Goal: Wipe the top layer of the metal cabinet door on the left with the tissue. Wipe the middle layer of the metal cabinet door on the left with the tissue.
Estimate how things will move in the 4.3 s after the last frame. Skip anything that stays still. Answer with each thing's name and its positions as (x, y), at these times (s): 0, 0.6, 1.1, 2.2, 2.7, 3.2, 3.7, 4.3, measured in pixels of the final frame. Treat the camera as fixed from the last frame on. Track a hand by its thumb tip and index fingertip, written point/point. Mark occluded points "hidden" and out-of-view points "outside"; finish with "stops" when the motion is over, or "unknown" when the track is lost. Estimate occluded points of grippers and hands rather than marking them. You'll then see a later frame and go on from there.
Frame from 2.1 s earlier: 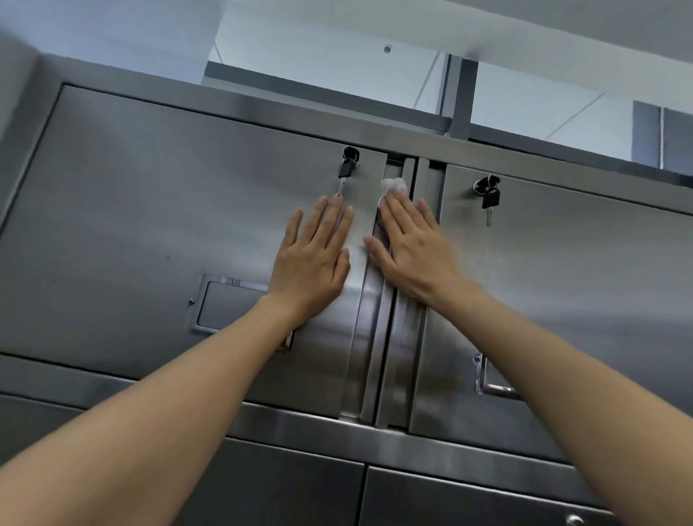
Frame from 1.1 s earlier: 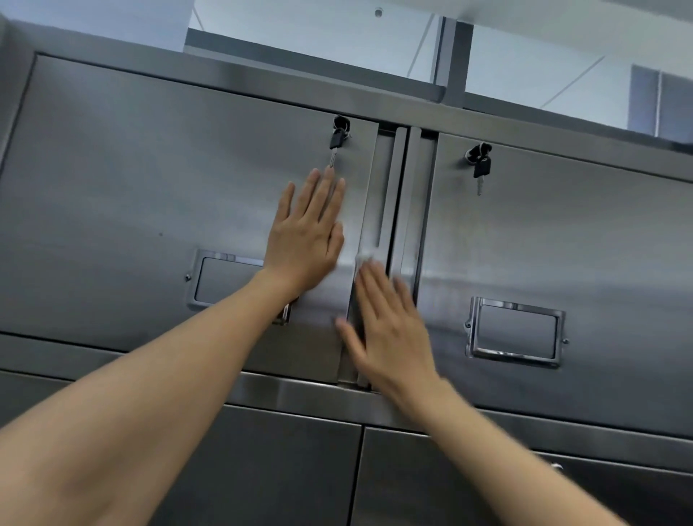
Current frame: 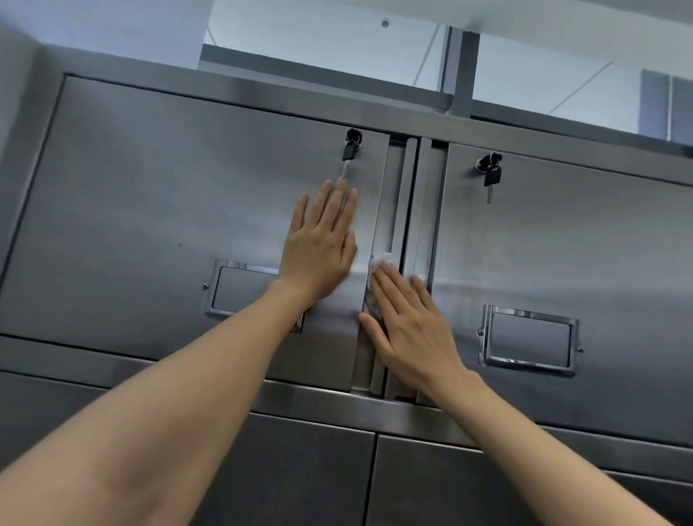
white tissue: (380, 265) (396, 168) (389, 178) (396, 182) (399, 169) (458, 332) outside outside
left hand: (349, 232)/(348, 191) (349, 233)/(347, 194) (349, 235)/(349, 196) (350, 235)/(348, 197) (348, 238)/(348, 199) (354, 267)/(353, 222) outside/(357, 495) outside
right hand: (363, 311)/(377, 272) (381, 214)/(387, 176) (391, 201)/(395, 165) (393, 198)/(395, 181) (395, 176)/(400, 159) (457, 333)/(467, 312) outside outside

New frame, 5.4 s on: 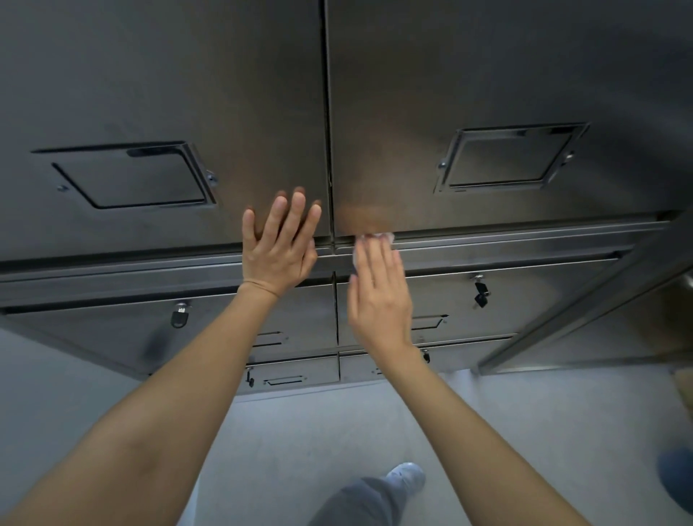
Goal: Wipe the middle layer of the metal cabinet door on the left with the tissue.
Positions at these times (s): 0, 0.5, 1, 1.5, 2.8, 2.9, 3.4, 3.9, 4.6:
white tissue: (374, 240) (353, 249) (416, 247) (460, 246) (435, 250) (492, 246) (523, 239) (564, 234) (509, 238)
left hand: (310, 236)/(314, 203) (310, 235)/(313, 201) (312, 237)/(314, 201) (313, 237)/(313, 201) (318, 241)/(308, 200) (324, 243)/(311, 200) (416, 254)/(431, 214) (427, 243)/(440, 210) (427, 242)/(439, 208)
right hand: (362, 271)/(368, 239) (367, 283)/(362, 240) (419, 279)/(419, 235) (467, 269)/(472, 233) (450, 267)/(445, 233) (494, 265)/(499, 229) (521, 259)/(534, 224) (556, 253)/(576, 224) (511, 259)/(518, 226)

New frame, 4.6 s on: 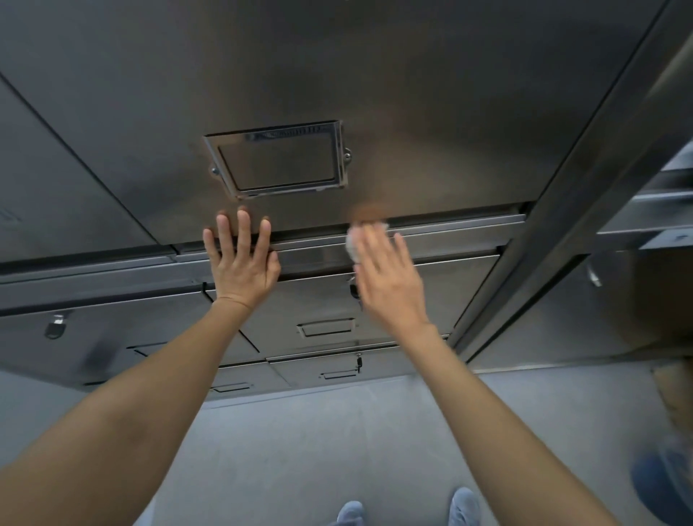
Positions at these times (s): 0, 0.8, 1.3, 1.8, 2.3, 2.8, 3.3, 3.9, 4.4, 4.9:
white tissue: (361, 237) (429, 218) (442, 222) (439, 230) (425, 229) (365, 266) (383, 258) (393, 258) (461, 254) (476, 255)
right hand: (364, 259)/(368, 225) (397, 249)/(423, 218) (427, 244)/(443, 214) (438, 228)/(442, 219) (438, 239)/(434, 231) (373, 275)/(368, 270) (404, 270)/(393, 258) (385, 285)/(393, 256) (445, 279)/(462, 252) (442, 274)/(462, 248)

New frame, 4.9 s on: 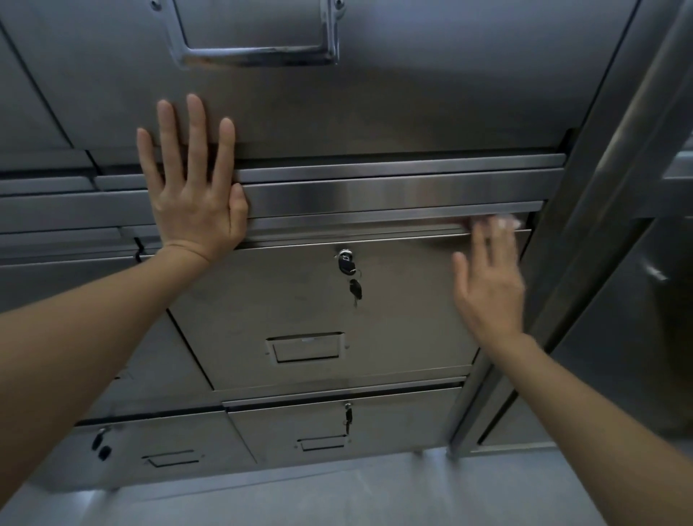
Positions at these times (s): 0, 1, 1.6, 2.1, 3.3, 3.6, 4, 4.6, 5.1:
white tissue: (501, 223) (306, 238) (304, 238) (227, 242) (161, 246) (133, 250) (144, 249) (71, 254) (45, 253)
left hand: (233, 172)/(217, 109) (233, 174)/(220, 113) (73, 241)/(18, 183) (67, 242)/(7, 197) (74, 241)/(11, 196) (72, 240)/(14, 195) outside outside outside
right hand: (459, 251)/(482, 222) (284, 275)/(295, 236) (271, 273)/(296, 237) (215, 281)/(227, 239) (132, 290)/(155, 246) (149, 264)/(138, 240) (161, 255)/(146, 243) (58, 293)/(67, 254) (12, 294)/(48, 250)

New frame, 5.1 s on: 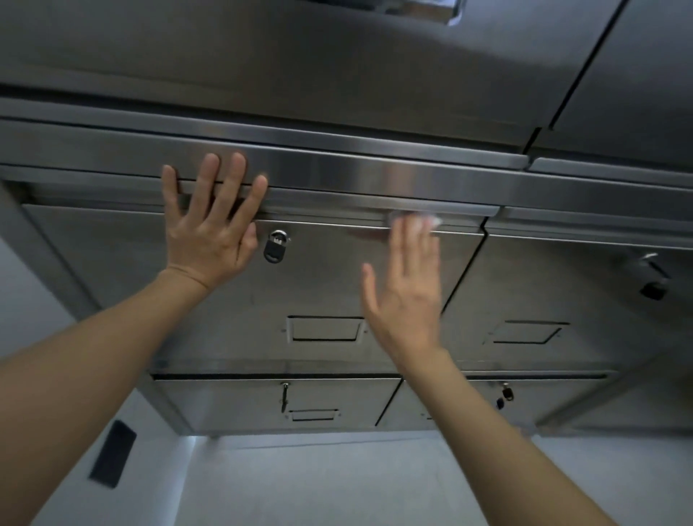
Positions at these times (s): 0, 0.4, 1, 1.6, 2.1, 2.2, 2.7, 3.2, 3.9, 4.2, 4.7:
white tissue: (416, 220) (421, 220) (315, 214) (251, 216) (231, 226) (198, 222) (111, 220) (67, 221) (104, 224) (110, 223) (194, 214)
left hand: (251, 216)/(256, 168) (250, 215)/(257, 169) (248, 218)/(256, 173) (159, 249)/(111, 246) (156, 250)/(109, 243) (153, 249)/(107, 243) (157, 251)/(94, 243) (151, 253)/(93, 244) (155, 251)/(95, 242) (161, 254)/(102, 244) (166, 257)/(104, 243)
right hand: (371, 256)/(408, 217) (387, 256)/(416, 218) (304, 272)/(307, 213) (278, 257)/(265, 212) (252, 266)/(236, 214) (220, 263)/(199, 211) (151, 256)/(117, 202) (109, 250)/(64, 200) (115, 246)/(85, 187) (127, 242)/(98, 187) (204, 221)/(190, 207)

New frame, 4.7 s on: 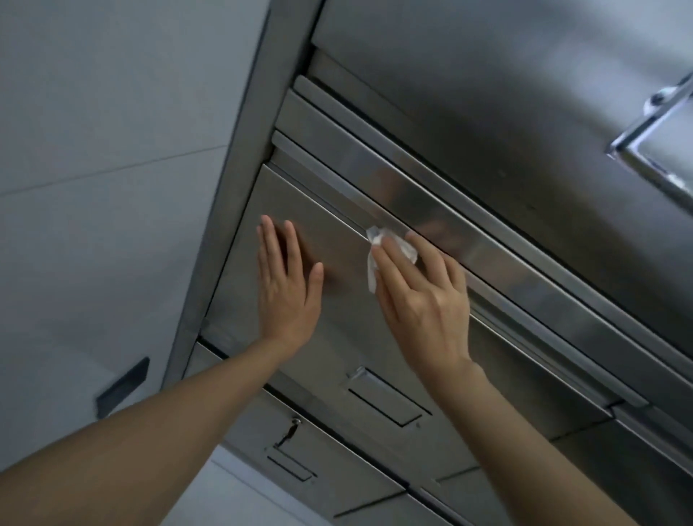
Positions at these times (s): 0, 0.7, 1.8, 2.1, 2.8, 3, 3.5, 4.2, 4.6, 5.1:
white tissue: (387, 248) (380, 244) (427, 194) (404, 182) (348, 110) (345, 106) (347, 106) (338, 95) (384, 132) (325, 93)
left hand: (318, 260)/(282, 221) (332, 267)/(286, 223) (426, 213)/(432, 136) (415, 187)/(426, 130) (360, 109)/(353, 79) (362, 103)/(349, 75) (333, 114)/(352, 99) (367, 157)/(351, 105) (382, 167)/(387, 128) (334, 124)/(333, 93)
right hand: (391, 259)/(386, 240) (380, 252)/(390, 240) (427, 232)/(437, 207) (447, 200)/(440, 151) (472, 188)/(532, 115) (469, 193)/(534, 118) (470, 193)/(530, 121) (475, 191)/(530, 121) (479, 190)/(537, 120) (475, 191)/(529, 122)

